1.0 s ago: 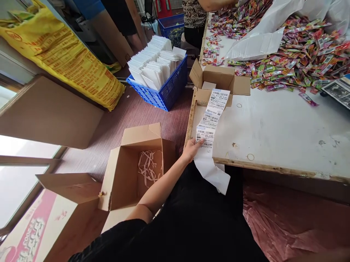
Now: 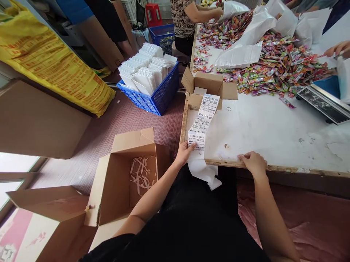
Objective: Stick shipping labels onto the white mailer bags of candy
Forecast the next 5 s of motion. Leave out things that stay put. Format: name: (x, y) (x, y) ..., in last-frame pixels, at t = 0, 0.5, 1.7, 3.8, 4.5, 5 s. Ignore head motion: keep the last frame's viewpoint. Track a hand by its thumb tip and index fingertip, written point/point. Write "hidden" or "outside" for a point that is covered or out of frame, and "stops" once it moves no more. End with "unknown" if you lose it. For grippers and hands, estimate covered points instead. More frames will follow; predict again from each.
white bubble mailer: (344, 79) (344, 79) (258, 143) (289, 170) (275, 166) (273, 165)
left hand: (197, 143)/(198, 142) (197, 143)/(197, 143) (217, 145)/(211, 130) (228, 176)/(244, 177) (222, 172)/(237, 173) (227, 172)/(225, 174)
right hand: (238, 154)/(243, 157) (243, 146)/(244, 147) (288, 149)/(286, 147) (241, 193)/(236, 192) unknown

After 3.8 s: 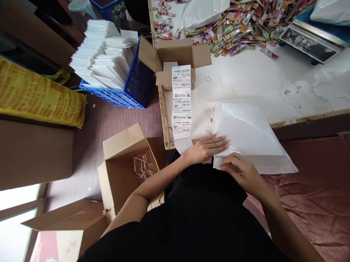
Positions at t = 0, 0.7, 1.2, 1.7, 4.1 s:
white bubble mailer: (249, 137) (239, 134) (242, 132) (229, 130) (204, 119)
thin adhesive liner strip: hidden hidden (291, 131) (234, 165) (256, 130)
left hand: (215, 152)/(231, 148) (209, 149)/(223, 146) (213, 148)/(213, 150) (215, 130)/(214, 129) (219, 128)/(211, 111)

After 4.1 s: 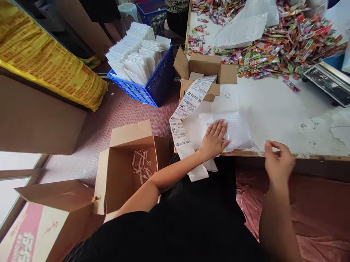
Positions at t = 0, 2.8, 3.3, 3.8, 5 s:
white bubble mailer: hidden hidden (244, 135) (240, 141) (231, 149)
left hand: (233, 142)/(228, 124) (153, 165)/(155, 162) (209, 138)/(202, 129) (223, 156)/(224, 168) (204, 158)/(219, 159)

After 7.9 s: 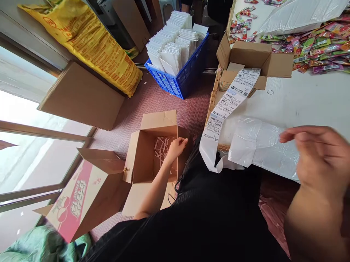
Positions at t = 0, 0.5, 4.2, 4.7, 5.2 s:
left hand: (188, 140)/(188, 144) (209, 147)/(203, 149) (216, 129)/(216, 130) stops
right hand: (301, 140)/(292, 133) (239, 141)/(241, 133) unknown

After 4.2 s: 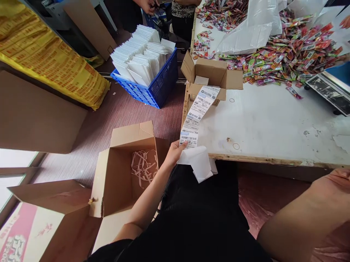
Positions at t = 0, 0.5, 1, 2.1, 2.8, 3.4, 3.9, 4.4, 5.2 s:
long strip of shipping labels: (192, 125) (192, 125) (192, 125) (201, 124) stops
white bubble mailer: hidden hidden hidden hidden (256, 135) (255, 151) (255, 152) (254, 150) (248, 146)
thin adhesive liner strip: hidden hidden hidden hidden hidden (261, 188) (257, 187) (302, 188) hidden
left hand: (190, 142)/(191, 141) (188, 141)/(190, 142) (188, 140)/(189, 141) (180, 141)/(179, 139) (228, 127)/(225, 131) (224, 152)/(218, 158) (223, 153)/(218, 157) (221, 152)/(239, 150) (232, 145)/(227, 144)

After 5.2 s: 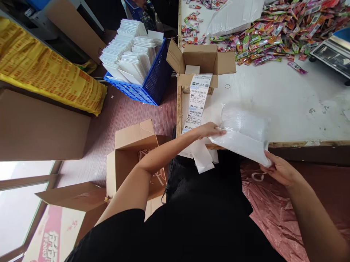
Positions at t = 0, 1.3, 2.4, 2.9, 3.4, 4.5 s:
long strip of shipping labels: (194, 115) (194, 115) (198, 129) (200, 124) (187, 122) (190, 121)
white bubble mailer: (243, 133) (228, 130) (228, 130) (228, 130) (228, 130) (231, 128)
single shipping label: hidden hidden (200, 146) (200, 143) (274, 135) (224, 131)
left hand: (228, 134)/(222, 134) (140, 161)/(143, 161) (188, 170)/(194, 170) (194, 139)/(204, 138) (182, 133)/(188, 131) (184, 134)/(192, 135)

